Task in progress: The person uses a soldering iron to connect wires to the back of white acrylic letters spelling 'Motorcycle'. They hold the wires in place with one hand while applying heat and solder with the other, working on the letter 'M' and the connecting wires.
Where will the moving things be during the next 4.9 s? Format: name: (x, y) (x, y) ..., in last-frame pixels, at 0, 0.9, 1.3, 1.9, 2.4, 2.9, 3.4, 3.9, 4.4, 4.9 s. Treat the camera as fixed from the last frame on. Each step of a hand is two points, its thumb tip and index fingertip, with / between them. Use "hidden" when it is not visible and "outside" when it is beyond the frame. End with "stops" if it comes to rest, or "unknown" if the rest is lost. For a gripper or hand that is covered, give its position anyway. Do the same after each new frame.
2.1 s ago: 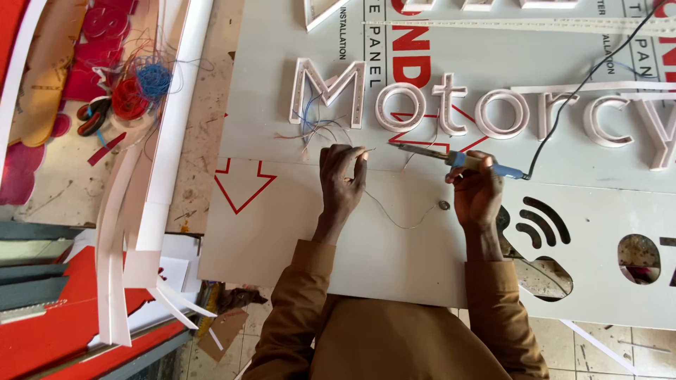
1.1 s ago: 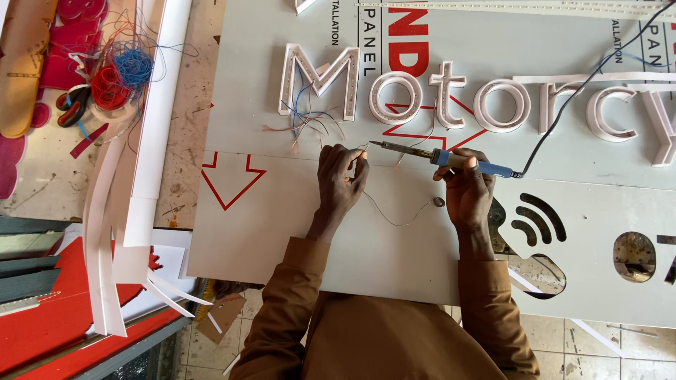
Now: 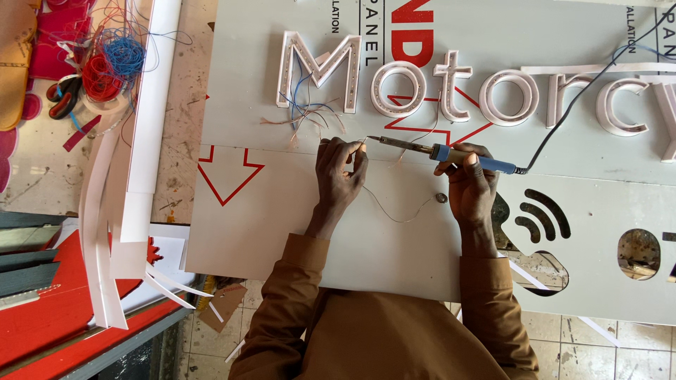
blue-handled soldering iron: (445, 153) (440, 153) (443, 153) (453, 149) (464, 146) (461, 156) (445, 58) (423, 63) (416, 62) (405, 74)
short pale wire: (361, 145) (358, 143) (357, 143) (352, 136) (292, 75) (310, 51) (323, 33) (326, 39) (317, 44) (315, 47)
left hand: (361, 145)/(362, 144) (358, 146)/(358, 146) (356, 145)/(358, 145) (351, 143)/(356, 138) (343, 100)/(350, 106) (347, 86)/(349, 92) (347, 74)/(353, 89) (352, 79)/(354, 84) (355, 82)/(353, 88) (355, 82)/(351, 88)
right hand: (471, 157)/(460, 148) (467, 158)/(455, 149) (470, 157)/(457, 148) (483, 155)/(468, 143) (495, 151)/(477, 141) (489, 157)/(475, 151) (478, 34)/(460, 60) (437, 52)/(449, 58) (427, 56)/(435, 62) (413, 70)/(424, 77)

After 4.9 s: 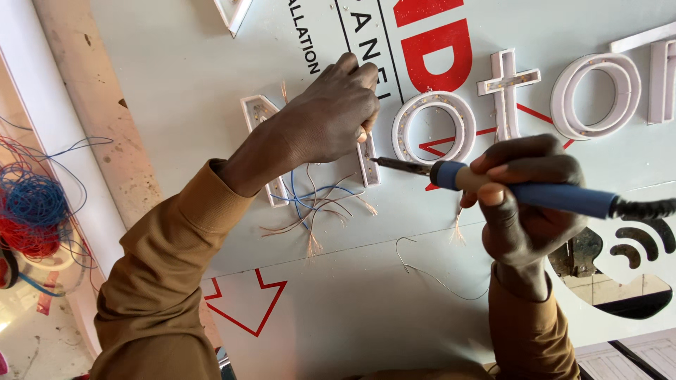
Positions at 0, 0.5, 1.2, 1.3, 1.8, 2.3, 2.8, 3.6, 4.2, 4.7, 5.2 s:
blue-handled soldering iron: (470, 179) (467, 173) (501, 160) (513, 157) (495, 190) (469, 194) (469, 192) (467, 187) (461, 187) (455, 186) (452, 185)
short pale wire: (284, 96) (292, 84) (291, 82) (291, 81) (289, 79) (287, 90) hidden hidden hidden hidden hidden
left hand: (357, 126)/(355, 140) (358, 119)/(354, 136) (355, 149)/(365, 137) (335, 157)/(370, 142) (339, 119)/(351, 139) (350, 123)/(348, 141) (355, 127)/(357, 146) (355, 133)/(354, 148) (350, 129)/(353, 148) (355, 136)/(355, 146) (356, 130)/(353, 140)
right hand: (492, 188)/(501, 173) (487, 182)/(497, 168) (539, 148)/(564, 89) (556, 149)/(571, 107) (527, 198)/(546, 167) (487, 202)/(508, 184) (485, 204)/(505, 192) (487, 204)/(501, 188) (477, 206)/(493, 189) (468, 205)/(482, 186) (463, 205)/(479, 187)

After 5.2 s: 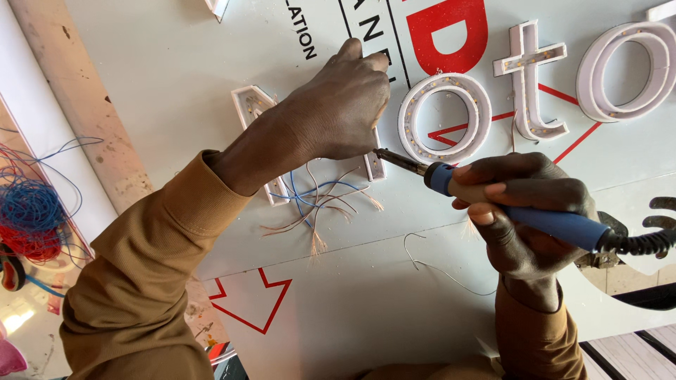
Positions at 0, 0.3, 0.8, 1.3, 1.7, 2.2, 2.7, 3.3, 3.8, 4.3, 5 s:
left hand: (358, 121)/(354, 131) (360, 124)/(361, 119) (368, 126)/(356, 128) (363, 125)/(363, 123) (367, 129)/(378, 110) (364, 126)/(377, 108) (370, 116)/(377, 119) (359, 121)/(368, 116) (357, 127)/(357, 127) (356, 127)/(355, 125) (351, 125)/(354, 133)
right hand: (478, 209)/(496, 188) (481, 211)/(500, 189) (478, 211)/(498, 192) (479, 211)/(496, 193) (478, 213)/(496, 192) (475, 210)/(494, 194) (480, 215)/(503, 200) (483, 213)/(508, 199) (482, 207)/(507, 196) (479, 204)/(504, 197) (482, 206)/(499, 189)

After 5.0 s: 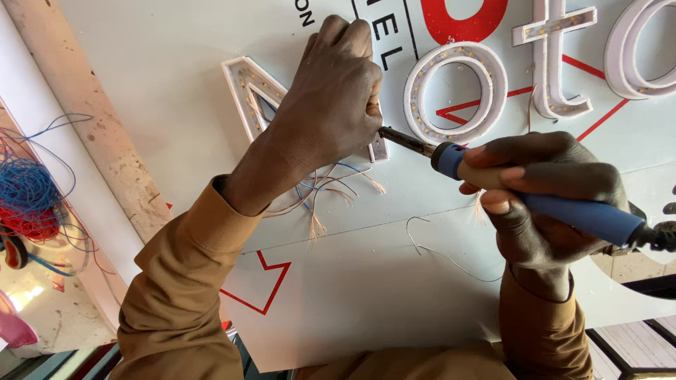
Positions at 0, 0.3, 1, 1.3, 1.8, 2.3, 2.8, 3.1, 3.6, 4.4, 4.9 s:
blue-handled soldering iron: (477, 172) (477, 171) (476, 169) (485, 174) (511, 176) (516, 177) (564, 169) (592, 178) (599, 177) (622, 250) outside
left hand: (355, 103)/(359, 111) (351, 102)/(356, 110) (352, 102)/(357, 113) (352, 103)/(358, 114) (351, 104)/(356, 114) (348, 106)/(355, 114) (358, 88)/(352, 98) (312, 159)/(308, 148) (292, 164)/(286, 147) (285, 135)/(289, 140) (324, 238)/(311, 233)
right hand: (498, 194)/(518, 175) (496, 190)/(519, 177) (495, 191)/(521, 177) (512, 201)/(535, 175) (549, 201)/(563, 184) (556, 189)/(571, 173) (616, 200)/(624, 174) outside/(673, 155) outside/(668, 152) outside outside

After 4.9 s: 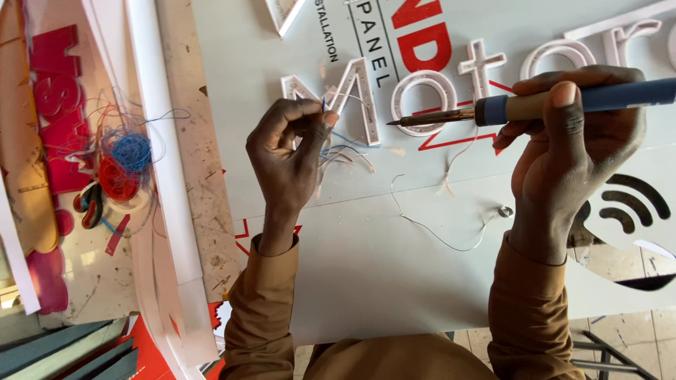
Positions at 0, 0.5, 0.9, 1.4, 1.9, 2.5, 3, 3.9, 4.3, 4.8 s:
blue-handled soldering iron: (517, 108) (552, 141) (527, 149) (511, 154) (508, 157) (505, 157) (503, 158) (496, 157) (511, 149) (521, 117)
short blue wire: (323, 108) (383, 180) (380, 199) (383, 215) (382, 214) (381, 215) (381, 216) (378, 217) (381, 215) (368, 202)
left hand: (330, 114)/(323, 113) (385, 180)/(392, 177) (395, 185)/(396, 184) (398, 187)/(399, 184) (396, 186)/(397, 183) (394, 186)/(395, 184) (392, 190)/(394, 184) (389, 189)/(391, 185) (392, 188)/(392, 183) (371, 179)/(367, 175)
right hand: (566, 82)/(563, 87) (603, 109)/(589, 112) (570, 124)/(563, 137) (548, 128)/(547, 139) (545, 132)/(546, 141) (539, 133)/(543, 143) (536, 134)/(540, 145) (528, 134)/(527, 144) (549, 125)/(546, 138) (539, 142)/(555, 129)

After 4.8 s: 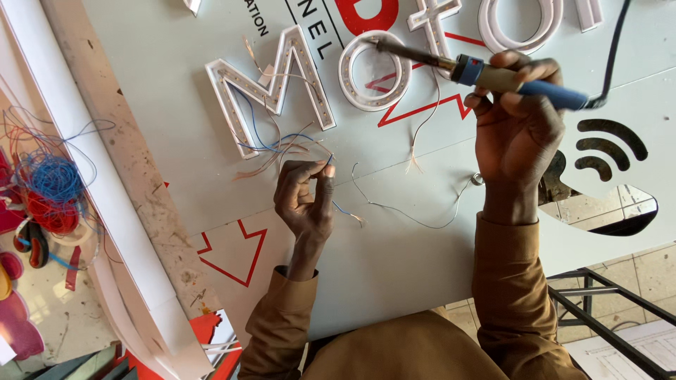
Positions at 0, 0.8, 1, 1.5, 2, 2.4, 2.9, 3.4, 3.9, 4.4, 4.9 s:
blue-handled soldering iron: (483, 75) (485, 62) (483, 77) (481, 106) (469, 113) (469, 107) (465, 111) (435, 113) (405, 112) (401, 116) (395, 118)
short blue wire: (330, 195) (306, 150) (311, 131) (320, 95) (318, 92) (320, 94) (324, 99) (322, 99) (332, 110) (327, 106) (323, 101)
left hand: (328, 169)/(323, 166) (294, 151)/(310, 143) (279, 116)/(313, 117) (292, 83)/(310, 96) (309, 84)/(306, 93) (306, 79)/(320, 96) (305, 84)/(305, 90) (304, 84)/(308, 92) (315, 84)/(324, 77) (308, 85)/(311, 80) (301, 84)/(302, 65)
right hand: (505, 102)/(522, 84) (521, 86)/(529, 76) (525, 88)/(527, 59) (528, 108)/(525, 88) (514, 118)/(513, 95) (511, 113)/(512, 92) (506, 116)/(507, 94) (469, 108)/(479, 101) (430, 116)/(438, 106) (426, 125)/(434, 116) (418, 123)/(431, 115)

